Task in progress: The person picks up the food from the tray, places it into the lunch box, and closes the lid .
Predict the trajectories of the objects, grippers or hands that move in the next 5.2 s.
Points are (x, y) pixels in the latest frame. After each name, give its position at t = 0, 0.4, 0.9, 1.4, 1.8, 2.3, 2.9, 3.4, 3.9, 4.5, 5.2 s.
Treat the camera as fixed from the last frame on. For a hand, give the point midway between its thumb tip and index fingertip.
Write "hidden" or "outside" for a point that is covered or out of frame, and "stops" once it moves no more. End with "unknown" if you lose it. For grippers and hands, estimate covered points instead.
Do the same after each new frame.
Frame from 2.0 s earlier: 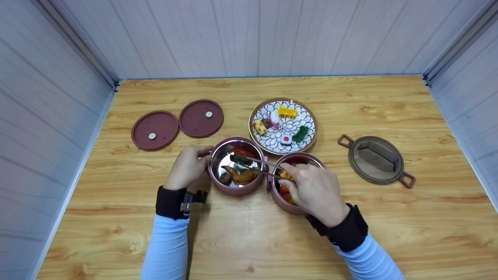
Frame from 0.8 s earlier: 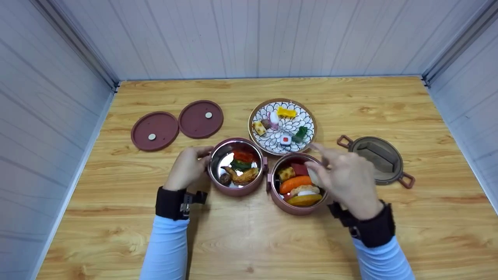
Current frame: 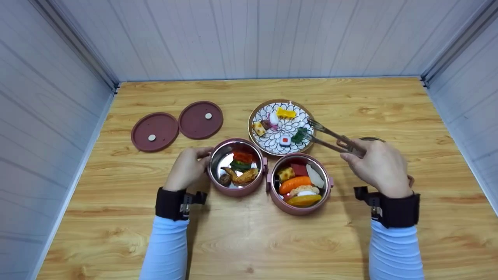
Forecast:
metal tongs: (331, 140) (325, 144) (321, 140) (325, 136) (321, 140) (319, 136) (295, 145) (266, 175) (267, 174) (307, 143) (315, 146)
green toy vegetable: (300, 135) (300, 135) (299, 130) (302, 126) (296, 126) (294, 125) (261, 131) (231, 169) stops
right hand: (343, 146) (334, 147) (331, 145) (335, 143) (328, 144) (330, 143) (307, 153) (276, 178) (276, 178) (318, 151) (325, 149)

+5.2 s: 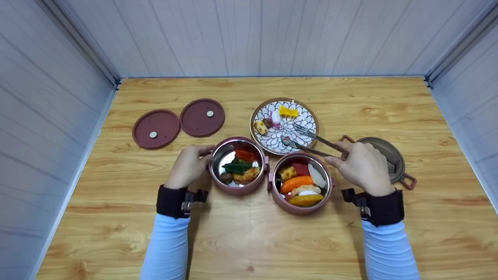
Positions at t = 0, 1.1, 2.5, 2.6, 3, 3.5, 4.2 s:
metal tongs: (317, 145) (316, 145) (308, 136) (300, 139) (275, 159) (258, 167) (261, 159)
toy sushi roll with red center: (287, 139) (289, 137) (274, 120) (266, 124) (239, 148) (226, 158) (228, 155)
right hand: (327, 149) (327, 149) (324, 145) (317, 148) (290, 163) (268, 171) (274, 164)

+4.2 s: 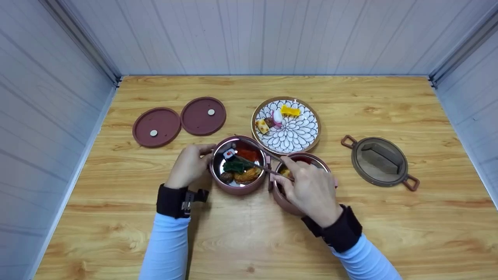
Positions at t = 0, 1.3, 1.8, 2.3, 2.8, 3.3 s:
metal tongs: (263, 159) (305, 123) (310, 127) (326, 129) (299, 150) hidden
pink and white toy food: (278, 117) (278, 117) (280, 117) (289, 122) (259, 152) hidden
right hand: (275, 164) (317, 129) (322, 132) (339, 133) (313, 150) unknown

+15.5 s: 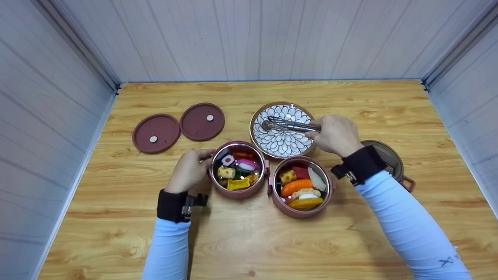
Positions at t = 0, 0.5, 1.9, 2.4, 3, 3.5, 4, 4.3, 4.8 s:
metal tongs: (296, 126) (292, 128) (278, 159) (288, 149) (307, 122) (303, 128) (299, 130) (299, 130) (304, 131)
small brown toy mushroom: (266, 125) (267, 126) (254, 167) (253, 171) stops
right hand: (304, 129) (302, 130) (295, 157) (301, 146) (320, 127) (315, 129) (309, 129) (310, 126) (352, 120)

